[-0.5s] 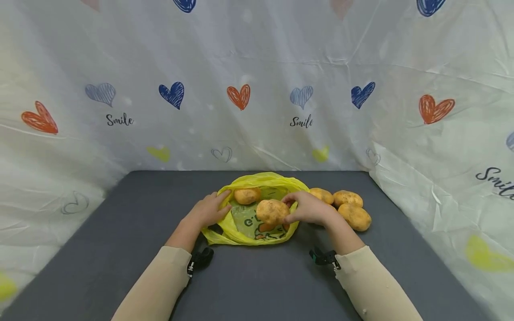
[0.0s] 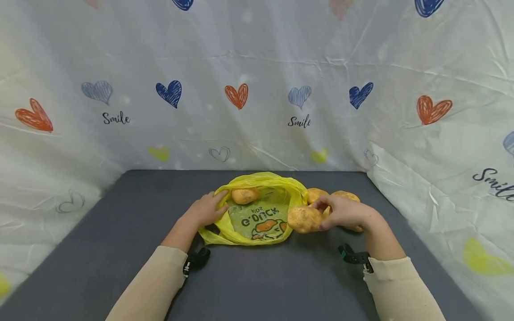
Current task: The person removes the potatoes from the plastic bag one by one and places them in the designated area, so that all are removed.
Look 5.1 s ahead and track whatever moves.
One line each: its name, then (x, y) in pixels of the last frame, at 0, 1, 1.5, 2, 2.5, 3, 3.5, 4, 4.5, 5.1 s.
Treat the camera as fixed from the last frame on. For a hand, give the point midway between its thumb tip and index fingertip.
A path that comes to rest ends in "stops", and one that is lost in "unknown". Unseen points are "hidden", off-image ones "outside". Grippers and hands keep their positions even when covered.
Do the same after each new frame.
yellow-brown potato: (304, 219) (323, 233) stops
yellow-brown potato: (246, 194) (246, 194) (246, 194) (246, 194) (243, 198) (245, 205) (253, 213) (277, 219) (337, 211) hidden
right hand: (314, 222) (335, 235) (316, 220) (251, 206) (245, 204) (249, 206) (258, 210) (285, 218) (346, 212) unknown

